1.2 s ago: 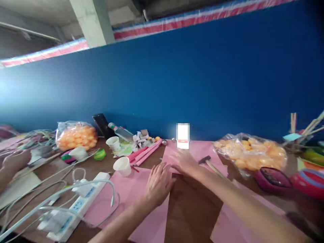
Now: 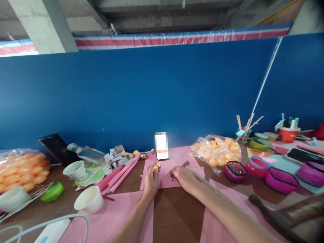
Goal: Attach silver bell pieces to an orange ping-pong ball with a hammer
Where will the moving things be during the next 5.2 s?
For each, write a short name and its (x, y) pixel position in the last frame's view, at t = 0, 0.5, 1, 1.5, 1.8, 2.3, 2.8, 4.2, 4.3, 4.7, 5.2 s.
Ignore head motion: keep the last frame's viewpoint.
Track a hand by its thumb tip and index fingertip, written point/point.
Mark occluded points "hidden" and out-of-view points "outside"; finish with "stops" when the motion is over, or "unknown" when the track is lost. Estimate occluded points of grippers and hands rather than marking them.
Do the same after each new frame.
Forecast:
orange ping-pong ball with silver studs: (157, 165) (160, 169) (160, 169) (164, 170) stops
left hand: (157, 169)/(158, 162) (162, 172)/(159, 163) (163, 172)/(161, 164) (166, 172)/(163, 165) (166, 173)/(163, 165) (166, 173)/(164, 166) (167, 176)/(164, 166) (167, 174)/(165, 166) (166, 174)/(165, 165) (167, 174)/(165, 168) (167, 174)/(163, 164)
right hand: (177, 174)/(174, 179) (172, 175)/(171, 178) (172, 173)/(168, 175) (173, 170)/(171, 172) (173, 172)/(170, 172) (173, 173)/(170, 174) (173, 173)/(170, 174) (172, 173)/(170, 174) (173, 172)/(170, 173) (173, 173)/(171, 173) (173, 169)/(172, 171)

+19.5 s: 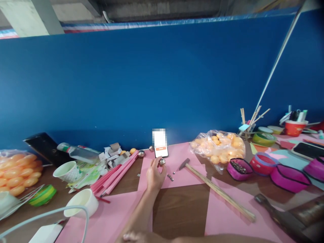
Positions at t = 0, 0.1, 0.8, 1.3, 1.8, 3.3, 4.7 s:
small hammer with light wooden handle: (215, 188) (215, 188) (212, 186) (194, 182) (189, 186) (191, 184) (191, 185)

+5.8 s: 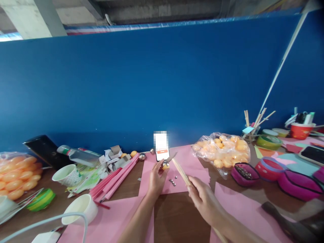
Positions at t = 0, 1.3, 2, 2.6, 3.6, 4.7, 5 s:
small hammer with light wooden handle: (195, 192) (194, 192) (195, 192) (195, 192) (193, 194) (210, 182) (212, 182)
right hand: (190, 186)/(185, 183) (190, 186)/(184, 183) (189, 186)/(184, 184) (190, 186)/(185, 183) (189, 186)/(185, 184) (210, 179)/(202, 171) (212, 180)/(204, 170)

